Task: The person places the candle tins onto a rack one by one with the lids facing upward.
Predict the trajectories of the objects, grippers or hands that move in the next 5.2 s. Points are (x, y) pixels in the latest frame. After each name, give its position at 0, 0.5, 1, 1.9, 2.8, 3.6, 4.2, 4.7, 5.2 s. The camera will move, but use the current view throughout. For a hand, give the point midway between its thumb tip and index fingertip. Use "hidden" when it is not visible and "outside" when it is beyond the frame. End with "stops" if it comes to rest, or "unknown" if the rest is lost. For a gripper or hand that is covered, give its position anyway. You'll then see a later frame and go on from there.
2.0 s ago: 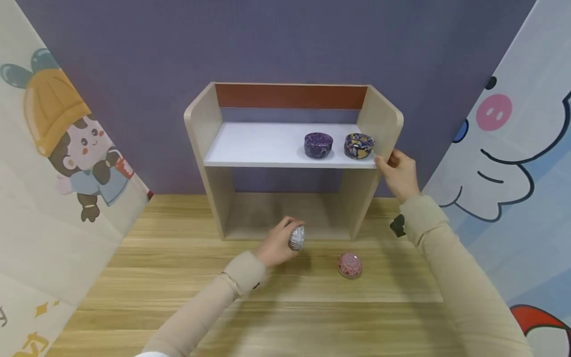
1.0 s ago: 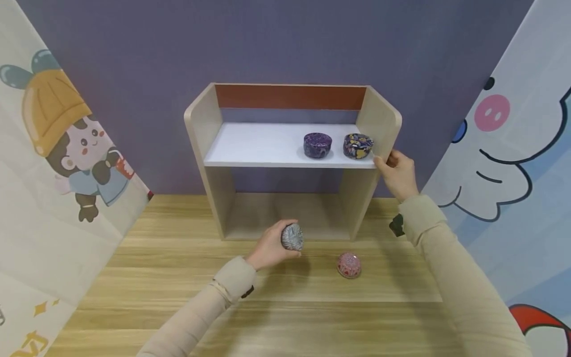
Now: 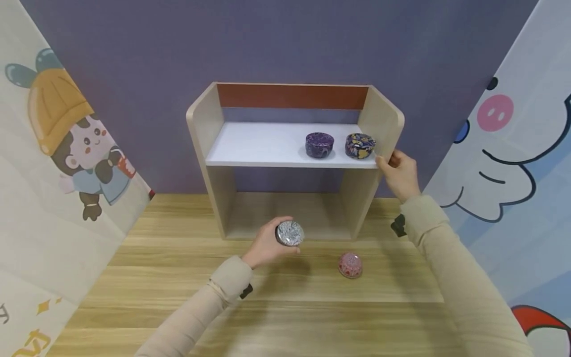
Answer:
black-and-white patterned candle tin: (289, 234) (287, 231) (282, 216) (272, 150) (272, 125) (276, 137) (277, 141) stops
left hand: (299, 236) (296, 233) (291, 217) (281, 148) (280, 121) (283, 133) (284, 137) stops

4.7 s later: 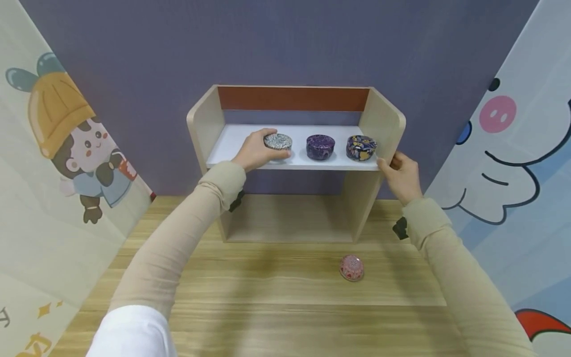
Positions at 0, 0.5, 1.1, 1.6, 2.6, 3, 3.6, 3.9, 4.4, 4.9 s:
left hand: (285, 140) (285, 141) (286, 131) (295, 115) (340, 219) (344, 261) (360, 278) stops

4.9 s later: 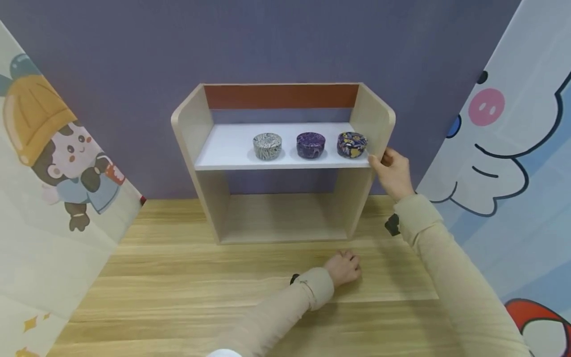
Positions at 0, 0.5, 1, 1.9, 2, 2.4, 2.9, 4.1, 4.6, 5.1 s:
pink patterned candle tin: (349, 263) (348, 262) (340, 260) (310, 246) (308, 246) (305, 246) (299, 245) (281, 242) (267, 239) (249, 227)
left hand: (355, 273) (351, 271) (346, 260) (321, 247) (319, 247) (315, 247) (308, 246) (292, 244) (277, 240) (260, 227)

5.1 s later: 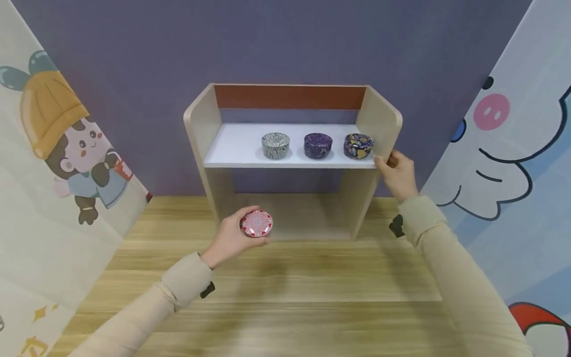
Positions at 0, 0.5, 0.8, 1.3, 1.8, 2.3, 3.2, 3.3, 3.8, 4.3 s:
pink patterned candle tin: (256, 224) (240, 204) (234, 186) (229, 164) (227, 148) (233, 138) stops
left hand: (266, 225) (250, 204) (244, 184) (238, 162) (235, 143) (238, 133) (235, 135) stops

